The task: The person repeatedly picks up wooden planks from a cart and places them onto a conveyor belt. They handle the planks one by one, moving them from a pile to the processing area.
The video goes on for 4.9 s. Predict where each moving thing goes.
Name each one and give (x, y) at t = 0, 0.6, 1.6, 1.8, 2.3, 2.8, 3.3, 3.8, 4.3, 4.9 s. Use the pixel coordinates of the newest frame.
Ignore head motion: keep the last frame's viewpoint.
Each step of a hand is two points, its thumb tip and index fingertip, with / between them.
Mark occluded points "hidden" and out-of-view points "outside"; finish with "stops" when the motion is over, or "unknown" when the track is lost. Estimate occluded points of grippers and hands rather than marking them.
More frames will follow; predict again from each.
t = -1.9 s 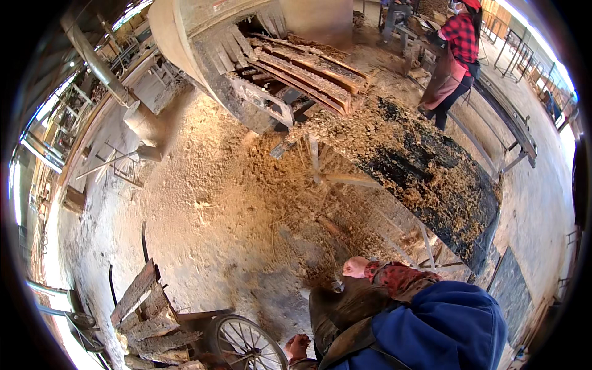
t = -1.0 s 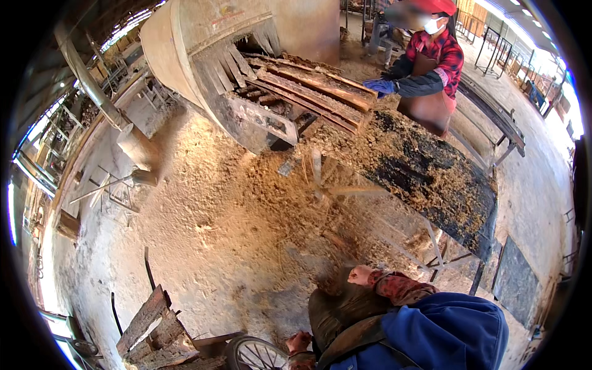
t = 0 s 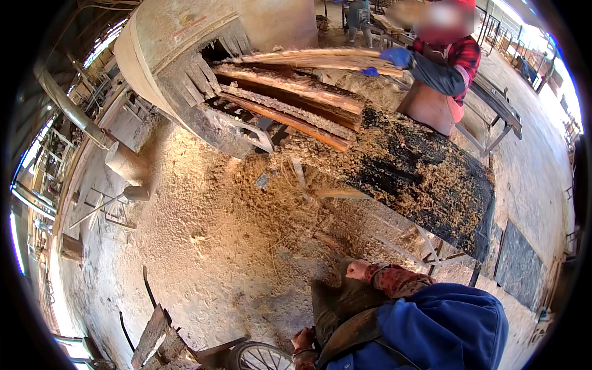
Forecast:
pale split wooden plank: (294, 85) (294, 85) (294, 85) (294, 85) (294, 85) (312, 91) (322, 91) (323, 91) (319, 97) (379, 106)
left hand: (307, 330)/(309, 331) (305, 335)/(308, 337) (310, 336)/(311, 337) (310, 332)/(313, 333) (315, 308)/(319, 311) (332, 301)/(336, 301) (335, 292)/(337, 295) (333, 284)/(334, 286) (333, 282)/(335, 284) (306, 321)/(310, 321)
right hand: (345, 277)/(350, 275) (344, 285)/(347, 283) (347, 276)/(350, 276) (368, 244)/(370, 247) (395, 119)/(395, 119) (384, 111)/(384, 120) (390, 114)/(392, 112) (394, 125)/(397, 115) (399, 147)/(400, 142) (345, 212)/(349, 210)

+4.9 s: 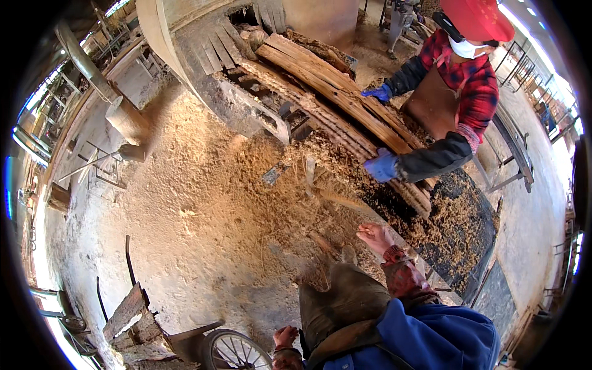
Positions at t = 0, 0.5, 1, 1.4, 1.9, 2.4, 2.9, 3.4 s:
long dark bark slab: hidden (395, 142) (395, 142) (395, 142) (397, 224) (398, 223) (383, 208) (330, 187)
left hand: (290, 326)/(293, 327) (295, 325)/(297, 325) (303, 316)/(306, 318) (301, 313)/(304, 315) (300, 324)/(300, 325) (311, 322)/(312, 323) (312, 316)/(315, 318) (364, 255)/(361, 249)
right hand: (360, 234)/(364, 232) (356, 236)/(360, 236) (389, 230)/(392, 225) (397, 243)/(402, 238) (410, 237)/(419, 228) (417, 240)/(425, 223) (417, 239)/(422, 231) (378, 227)/(377, 216)

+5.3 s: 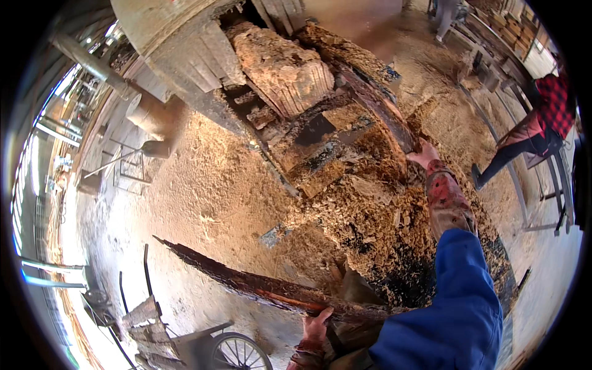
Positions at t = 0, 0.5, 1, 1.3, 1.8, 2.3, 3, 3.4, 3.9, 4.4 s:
long dark bark slab: (273, 291) (247, 299) (213, 346) outside outside outside outside outside (141, 356) (154, 356)
short orange-sided bark slab: (381, 111) (400, 152) (376, 244) (220, 324) outside outside outside stops
left hand: (330, 310)/(328, 304) (318, 312)/(318, 307) (274, 355)/(275, 347) outside/(255, 369) outside outside outside outside outside outside
right hand: (409, 154)/(420, 139) (430, 190)/(433, 179) (412, 232)/(418, 217) (296, 291)/(310, 267) (219, 329)/(222, 323) (169, 352)/(171, 346) outside outside (160, 362)/(159, 353) (198, 348)/(194, 339)

